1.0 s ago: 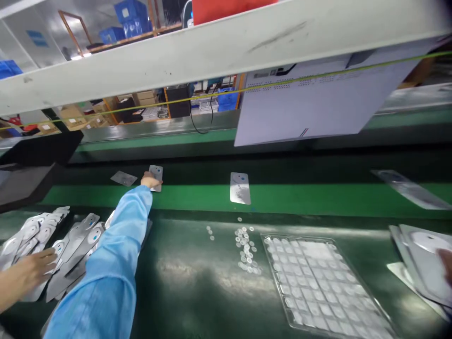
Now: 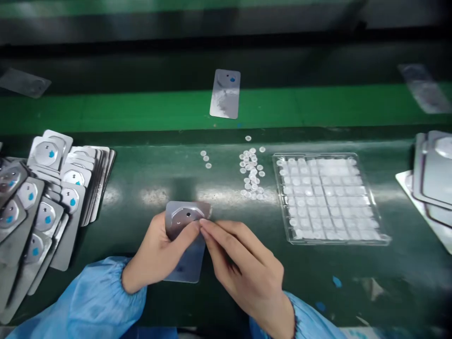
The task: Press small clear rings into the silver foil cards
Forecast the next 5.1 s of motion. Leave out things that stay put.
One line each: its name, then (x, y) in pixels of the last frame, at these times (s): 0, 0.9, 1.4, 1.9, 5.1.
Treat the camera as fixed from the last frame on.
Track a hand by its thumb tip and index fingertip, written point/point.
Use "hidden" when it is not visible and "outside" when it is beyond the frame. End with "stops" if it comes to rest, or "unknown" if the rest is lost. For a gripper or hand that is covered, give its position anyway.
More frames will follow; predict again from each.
silver foil card: (185, 241) (190, 249) (194, 249) (190, 249) outside
silver foil card: (225, 93) (225, 93) (225, 93) (225, 93) (192, 242)
left hand: (200, 220)/(203, 219) (186, 216)/(204, 211) (188, 220)/(203, 212) (185, 212)/(202, 209) (218, 237)/(208, 220)
right hand: (211, 236)/(199, 224) (221, 255)/(196, 234) (215, 237)/(199, 226) (212, 224)/(205, 229) (320, 295)/(304, 284)

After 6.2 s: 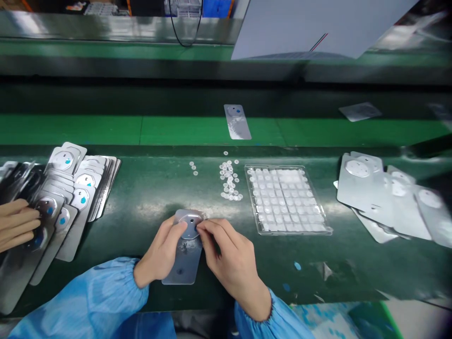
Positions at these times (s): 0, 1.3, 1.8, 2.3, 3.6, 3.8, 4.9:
silver foil card: (184, 247) hidden (381, 204) (357, 179) stops
silver foil card: (237, 121) (237, 121) (212, 113) (192, 100) (187, 247) stops
right hand: (204, 230)/(197, 230) outside/(402, 320) (407, 206)/(384, 215) (346, 162)/(338, 159) (207, 225)/(199, 222) (207, 226)/(200, 225) (285, 242)/(284, 244)

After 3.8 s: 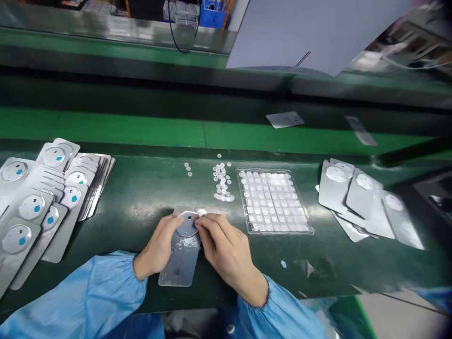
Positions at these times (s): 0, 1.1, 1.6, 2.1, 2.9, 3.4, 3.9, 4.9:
small clear ring: hidden hidden hidden (231, 194) (200, 224) (200, 220) (193, 218) hidden
left hand: (179, 216)/(185, 220) (189, 212)/(199, 208) (191, 212)/(191, 198) (187, 210)/(186, 198) (199, 227)/(204, 220) (198, 226)/(195, 199) (195, 224)/(174, 184) (196, 218)/(182, 191)
right hand: (200, 225)/(194, 224) (274, 240)/(272, 242) (340, 307)/(342, 305) (235, 195)/(229, 196) (204, 219)/(202, 228) (205, 218)/(202, 227) (198, 218)/(198, 227) (203, 219)/(194, 226)

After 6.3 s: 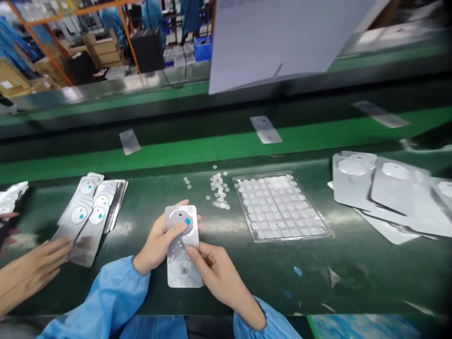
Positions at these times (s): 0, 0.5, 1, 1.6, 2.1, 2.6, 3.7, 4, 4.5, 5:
silver foil card: (184, 246) (181, 252) (181, 253) (181, 253) (183, 252) (182, 252) (177, 249) (176, 251) stops
small clear ring: hidden hidden hidden hidden hidden (225, 203) (191, 230) (188, 233) (190, 233) (190, 236)
left hand: (192, 225)/(192, 214) (193, 231)/(194, 223) (184, 230)/(195, 222) (183, 223)/(193, 217) (185, 220)/(189, 215) (181, 220)/(186, 213) (187, 232)/(195, 226) (189, 234)/(192, 228) (191, 238)/(193, 225) (192, 242)/(196, 229)
right hand: (187, 246)/(191, 266) (199, 241)/(188, 232) (194, 234)/(187, 231) (212, 234)/(210, 237) (364, 298)/(368, 296) (226, 204)/(225, 210) (185, 230)/(192, 239) (186, 231)/(191, 241) (186, 232)/(191, 242) (186, 236)/(193, 243)

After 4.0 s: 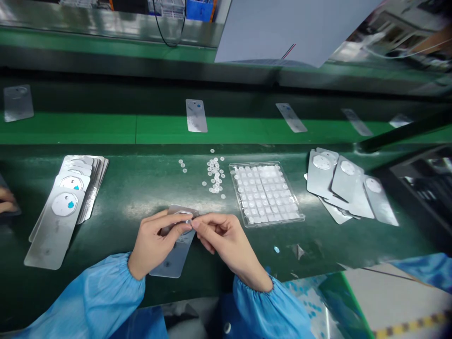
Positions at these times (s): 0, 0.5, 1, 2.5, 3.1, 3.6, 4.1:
silver foil card: (174, 243) (175, 243) (176, 246) (181, 241) (180, 238) (182, 120) (161, 92)
silver foil card: (196, 116) (196, 116) (196, 116) (196, 116) (196, 116) (196, 116) (112, 73)
left hand: (190, 224)/(193, 216) (192, 228)/(195, 214) (193, 231)/(197, 218) (189, 223)/(175, 197) (196, 221)/(181, 201) (196, 90)/(189, 89) (170, 81)/(161, 72)
right hand: (191, 223)/(192, 231) (193, 223)/(193, 232) (192, 229)/(195, 233) (192, 218)/(196, 218) (197, 226)/(192, 225) (202, 222)/(190, 221) (204, 221)/(189, 223)

